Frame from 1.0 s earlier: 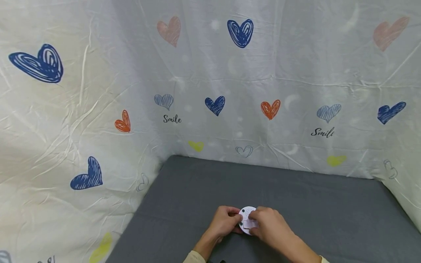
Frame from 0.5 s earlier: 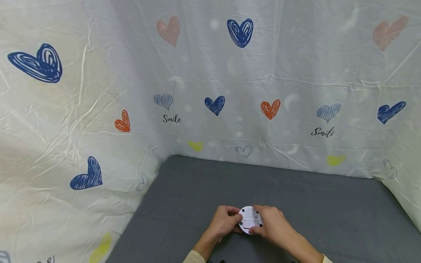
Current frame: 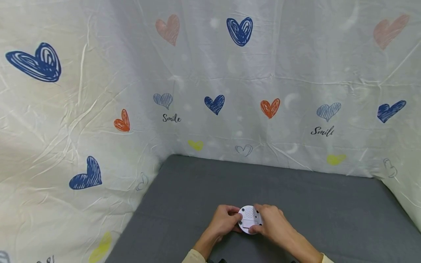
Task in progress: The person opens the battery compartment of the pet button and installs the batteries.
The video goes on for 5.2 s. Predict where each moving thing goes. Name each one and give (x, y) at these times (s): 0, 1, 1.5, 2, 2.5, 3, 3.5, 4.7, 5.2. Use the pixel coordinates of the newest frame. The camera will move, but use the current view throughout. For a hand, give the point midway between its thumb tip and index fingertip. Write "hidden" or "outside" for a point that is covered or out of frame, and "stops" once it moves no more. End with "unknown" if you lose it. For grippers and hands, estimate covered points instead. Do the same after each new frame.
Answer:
right hand: (238, 216) (237, 222) (238, 220) (237, 218) (237, 217) (238, 215) (238, 213) (247, 215) (246, 218)

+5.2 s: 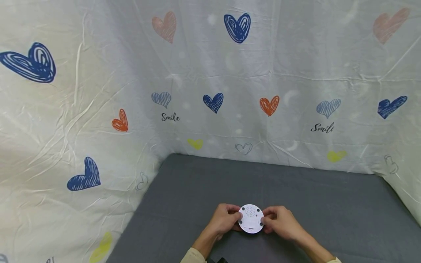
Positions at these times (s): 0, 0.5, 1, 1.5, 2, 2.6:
pink and white pet button: (251, 218) (254, 215) (258, 207) (260, 204) (261, 209) (261, 214)
left hand: (230, 211) (233, 206) (237, 199) (236, 202) (236, 207) (238, 215)
right hand: (246, 216) (250, 211) (254, 204) (257, 206) (259, 211) (256, 218)

